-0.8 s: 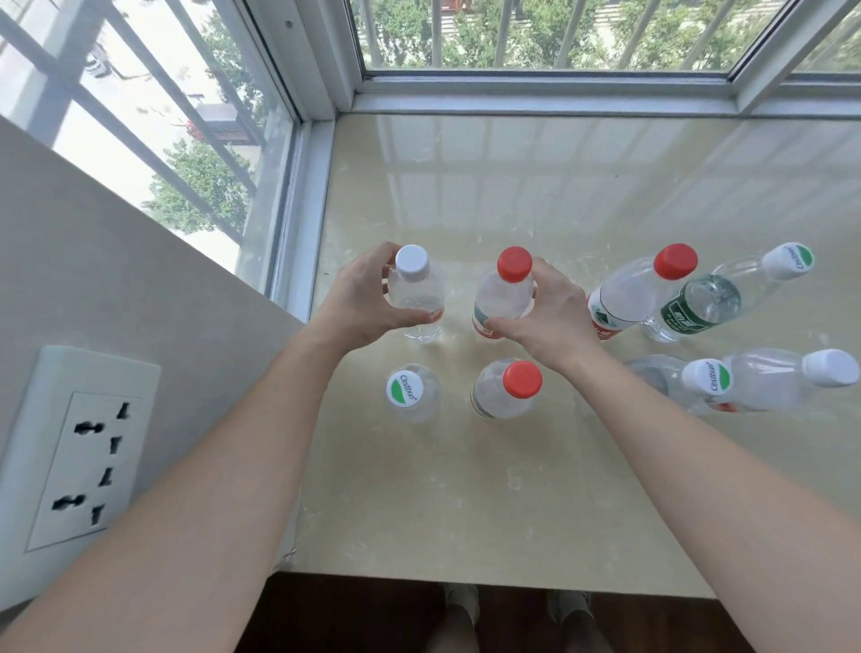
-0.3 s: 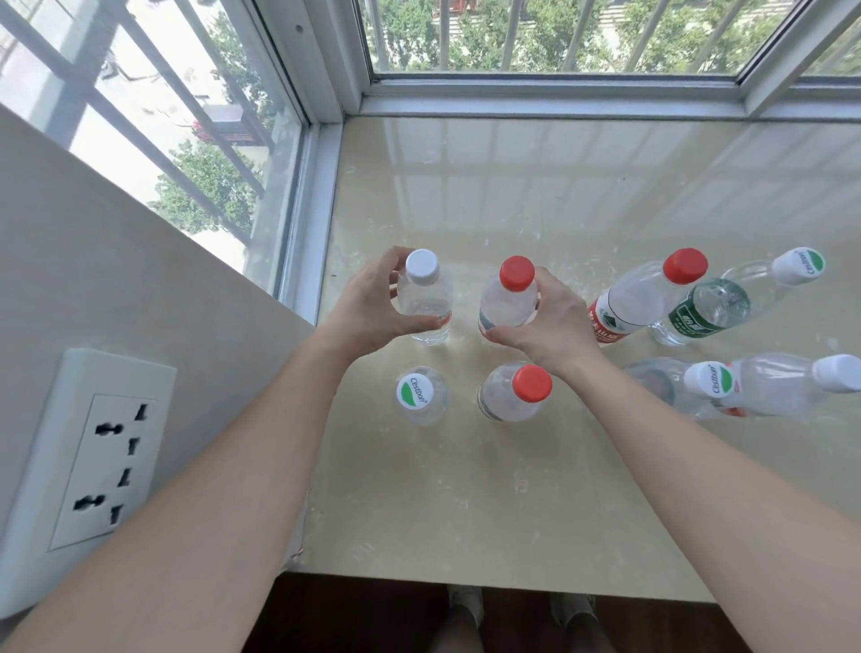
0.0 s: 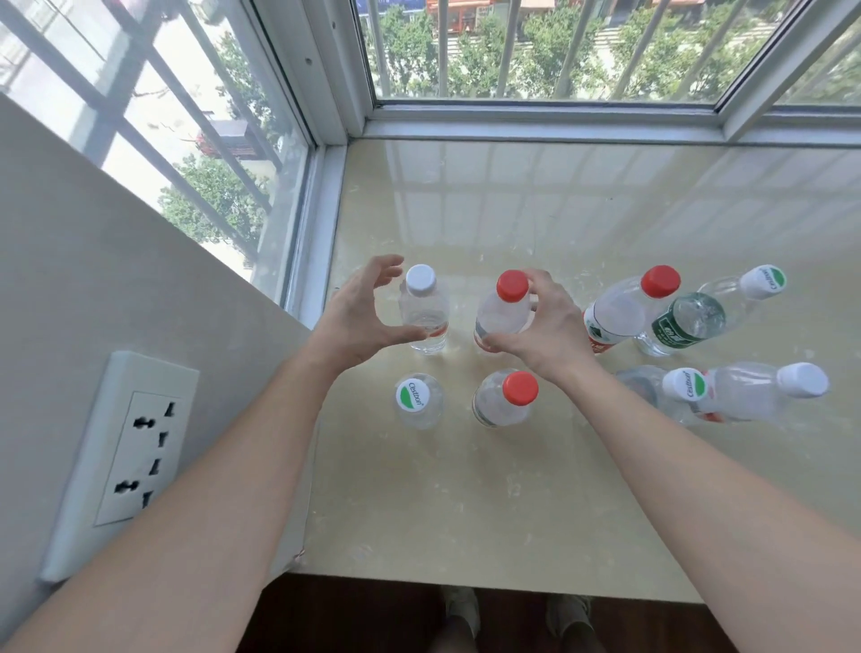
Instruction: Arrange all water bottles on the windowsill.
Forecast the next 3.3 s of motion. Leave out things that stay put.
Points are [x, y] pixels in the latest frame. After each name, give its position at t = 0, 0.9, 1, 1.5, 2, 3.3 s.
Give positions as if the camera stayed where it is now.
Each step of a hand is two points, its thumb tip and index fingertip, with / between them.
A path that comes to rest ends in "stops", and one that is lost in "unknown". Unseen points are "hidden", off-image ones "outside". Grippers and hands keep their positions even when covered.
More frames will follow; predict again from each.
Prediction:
left hand: [428, 340]/[402, 265] [687, 315]/[664, 245] [677, 315]/[648, 247] [663, 324]/[630, 281] [662, 326]/[648, 285] [660, 319]/[642, 275]
right hand: [483, 339]/[514, 275] [831, 299]/[848, 239] [803, 314]/[819, 256] [712, 332]/[713, 281] [703, 338]/[714, 295] [715, 332]/[706, 293]

